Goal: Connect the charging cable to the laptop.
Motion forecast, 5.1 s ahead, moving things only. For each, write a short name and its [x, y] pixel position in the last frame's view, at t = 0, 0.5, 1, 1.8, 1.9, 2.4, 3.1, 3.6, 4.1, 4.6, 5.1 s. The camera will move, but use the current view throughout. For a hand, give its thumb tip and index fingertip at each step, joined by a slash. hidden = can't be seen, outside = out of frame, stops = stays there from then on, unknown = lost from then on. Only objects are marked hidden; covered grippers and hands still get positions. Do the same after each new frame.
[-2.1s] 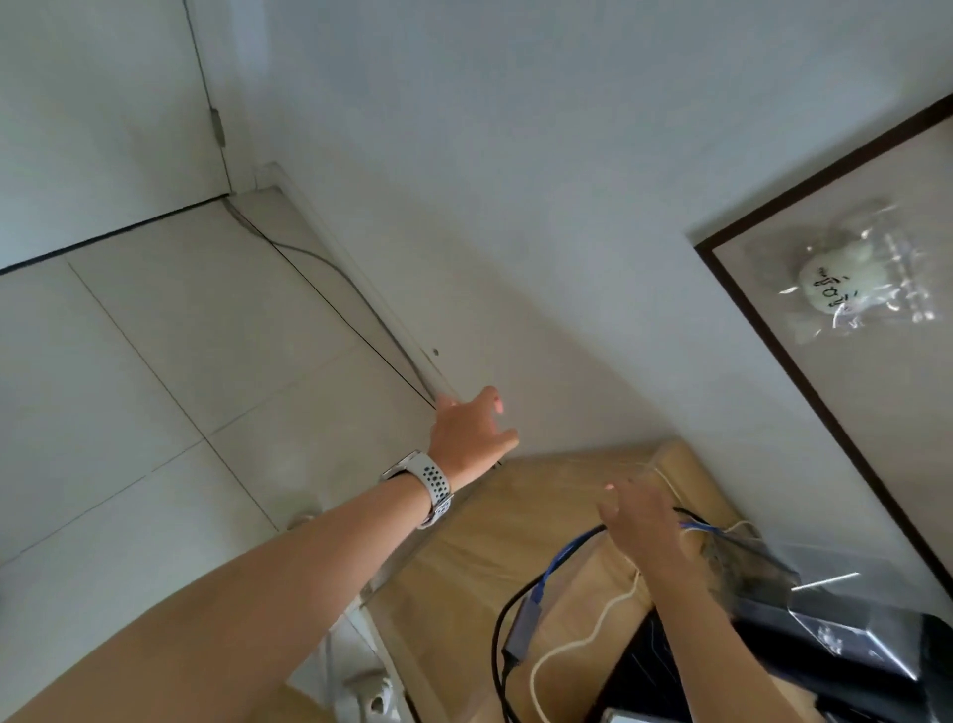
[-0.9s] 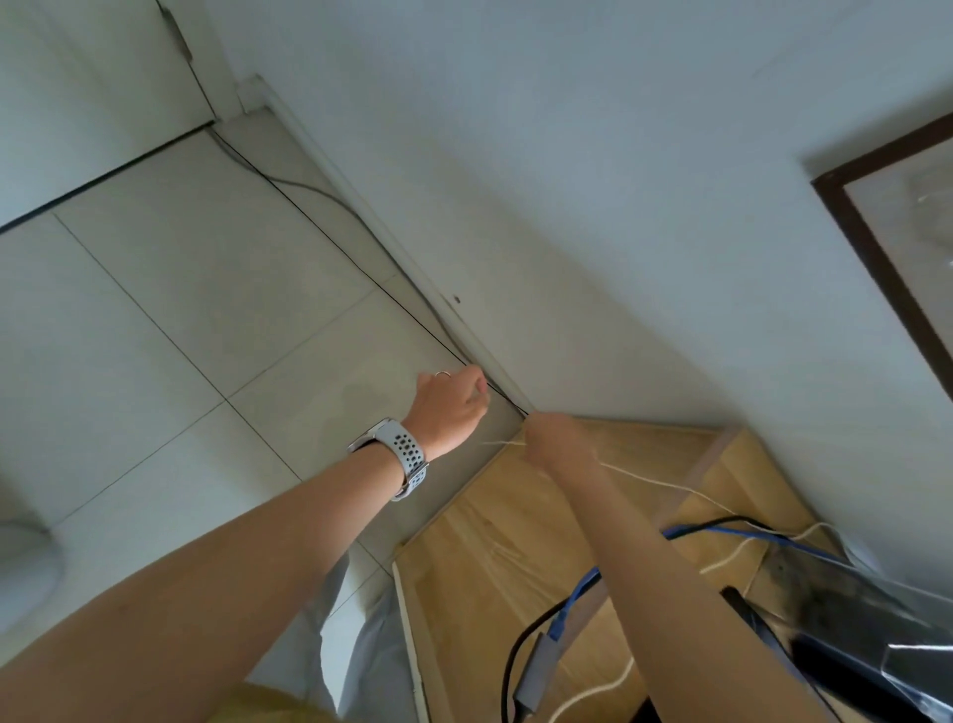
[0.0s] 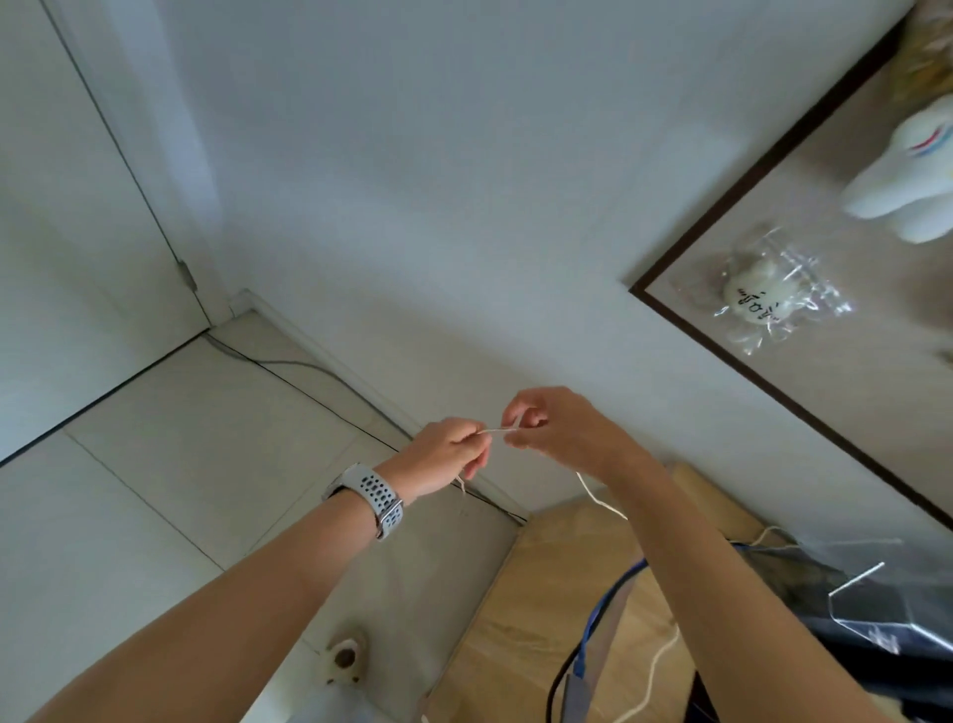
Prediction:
thin white charging cable: [503, 431] [678, 362] [854, 418] [906, 482] [952, 518] outside outside outside outside outside outside
left hand: [491, 433]/[488, 463] [574, 382]/[596, 395] [819, 301]/[837, 311] outside outside outside outside outside outside outside outside
right hand: [505, 431]/[506, 431] [698, 374]/[692, 373] [949, 302]/[943, 299] outside outside outside outside outside outside outside outside

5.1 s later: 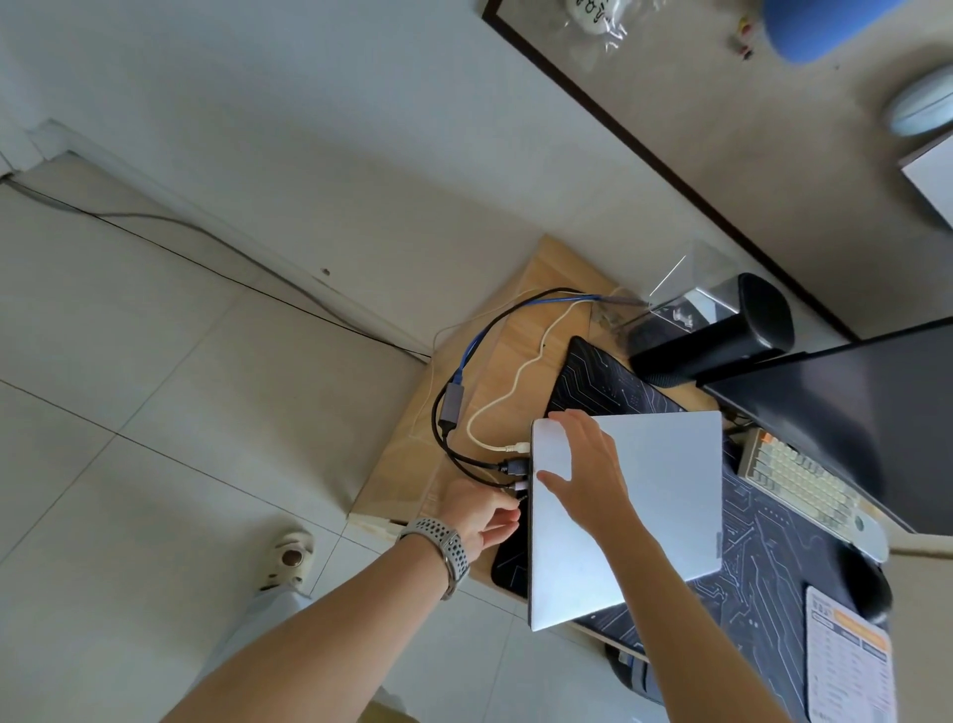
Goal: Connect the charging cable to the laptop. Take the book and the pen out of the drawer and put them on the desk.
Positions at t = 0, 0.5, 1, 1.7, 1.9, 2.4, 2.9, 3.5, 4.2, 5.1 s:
thin white charging cable: [454, 471] [449, 476] [446, 480] [432, 475] [433, 475] [412, 391] stops
wooden desk drawer: hidden hidden hidden hidden hidden hidden hidden [508, 650] [501, 620] [507, 667]
left hand: [518, 508]/[517, 500] [518, 507]/[523, 499] [520, 504]/[531, 508] [527, 508]/[529, 514] [527, 507]/[529, 516] [499, 500]/[503, 515] [499, 581]/[483, 557] [431, 661]/[440, 603] [436, 640]/[457, 603] outside
right hand: [533, 472]/[550, 416] [536, 473]/[550, 416] [544, 471]/[554, 416] [546, 475]/[551, 422] [549, 478]/[552, 423] [550, 481]/[574, 420] [616, 617]/[656, 553] [565, 699]/[574, 643] [548, 668]/[538, 642] outside

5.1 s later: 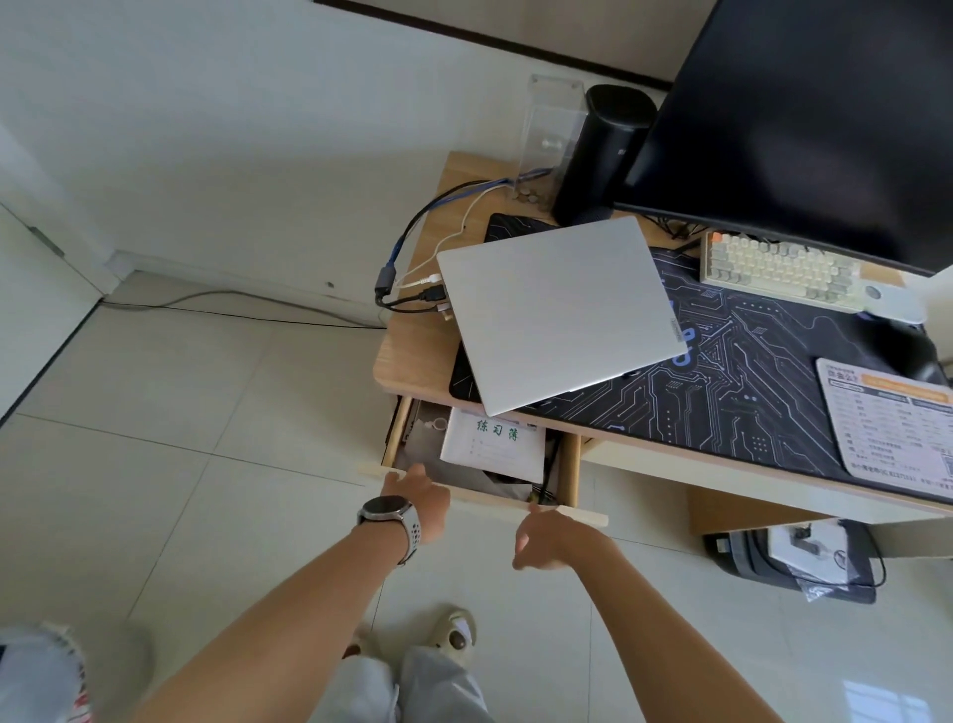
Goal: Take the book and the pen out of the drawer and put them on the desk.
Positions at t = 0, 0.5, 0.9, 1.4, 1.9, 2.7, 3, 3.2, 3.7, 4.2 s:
wooden desk drawer: [484, 459] [475, 492] [474, 504] stops
white exercise book: [494, 443] [494, 443] [494, 443] [494, 443] [481, 508] [455, 499] [451, 507] [448, 502] [431, 488] [421, 481]
green pen: hidden hidden hidden hidden hidden [544, 532] [553, 537] [564, 543] [507, 582] [500, 580]
left hand: [427, 509]/[428, 508] [409, 564]/[406, 565] [406, 591]/[403, 596] [421, 525]/[403, 533] [437, 527]/[424, 529] [390, 507]/[405, 508] [380, 521]/[398, 517] [371, 523]/[391, 517] [352, 518]/[371, 515] [347, 512]/[366, 509]
right hand: [514, 559]/[515, 547] [493, 637]/[509, 623] [483, 667]/[503, 661] [546, 580]/[542, 581] [526, 571]/[542, 554] [538, 564]/[543, 565] [558, 573]/[561, 560] [560, 584]/[556, 559] [506, 623]/[508, 611] [507, 620]/[508, 618]

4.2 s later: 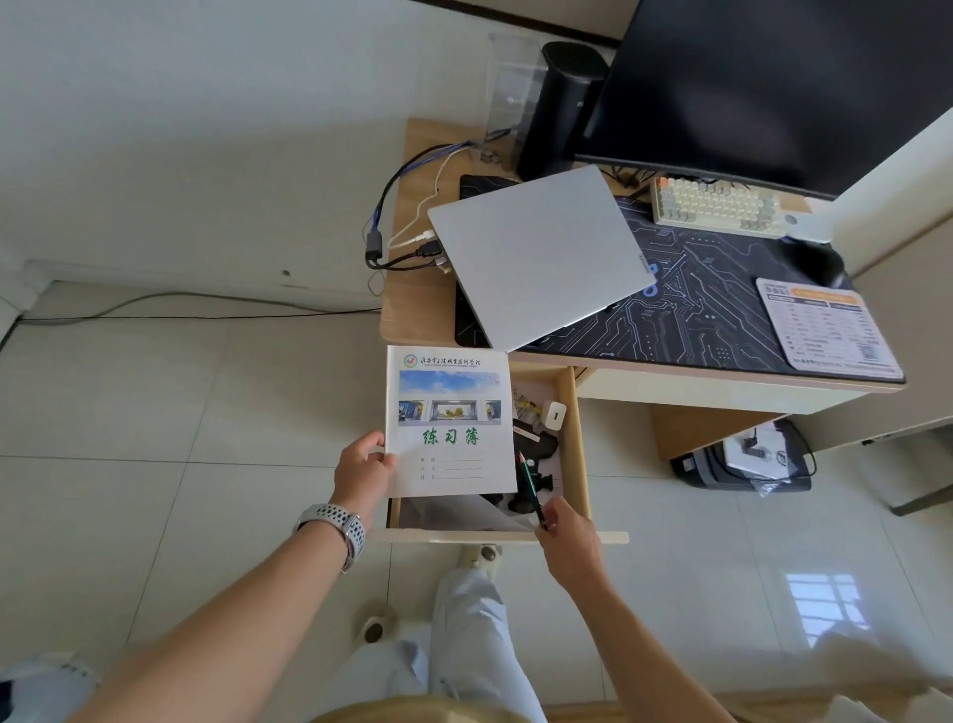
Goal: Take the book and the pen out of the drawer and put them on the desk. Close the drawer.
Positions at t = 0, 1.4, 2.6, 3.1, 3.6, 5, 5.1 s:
white exercise book: [450, 420] [816, 335] [824, 324] [826, 331] [837, 327] [811, 329] [811, 329]
green pen: [535, 495] [852, 409] [842, 338] [839, 342] [853, 339] [859, 333] [859, 333]
left hand: [387, 458]/[405, 452] [748, 364]/[767, 360] [782, 345]/[795, 340] [799, 328]/[784, 335] [820, 295]/[801, 294] [712, 449]/[700, 432] [689, 492]/[682, 479]
right hand: [547, 526]/[549, 523] [883, 420]/[881, 416] [869, 334]/[869, 330] [868, 337]/[870, 330] [884, 327]/[888, 310] [808, 398]/[794, 373] [786, 434]/[773, 409]

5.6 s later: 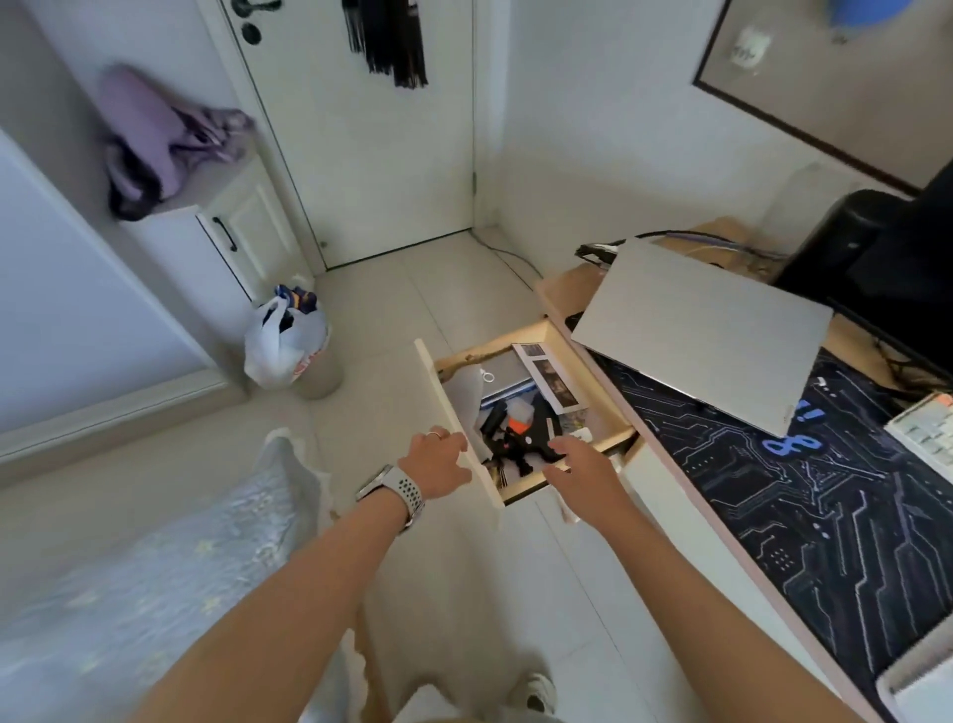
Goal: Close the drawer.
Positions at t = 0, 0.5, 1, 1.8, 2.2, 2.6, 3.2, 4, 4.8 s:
wooden desk drawer: [521, 410] [521, 410] [521, 410] [527, 426] [529, 427] [531, 424] [555, 418] [570, 414] [565, 415]
left hand: [464, 467]/[462, 443] [425, 447]/[427, 409] [419, 388]/[448, 374] [427, 376]/[450, 383] [421, 395]/[452, 392] [422, 401]/[459, 391] [469, 388]/[501, 375] [519, 371]/[553, 351] [535, 351]/[574, 347]
right hand: [544, 462]/[548, 439] [471, 433]/[477, 423] [468, 413]/[478, 411] [452, 425]/[462, 426] [423, 438]/[466, 425] [420, 436]/[471, 423] [462, 413]/[517, 404] [518, 384]/[570, 377] [546, 374]/[585, 379]

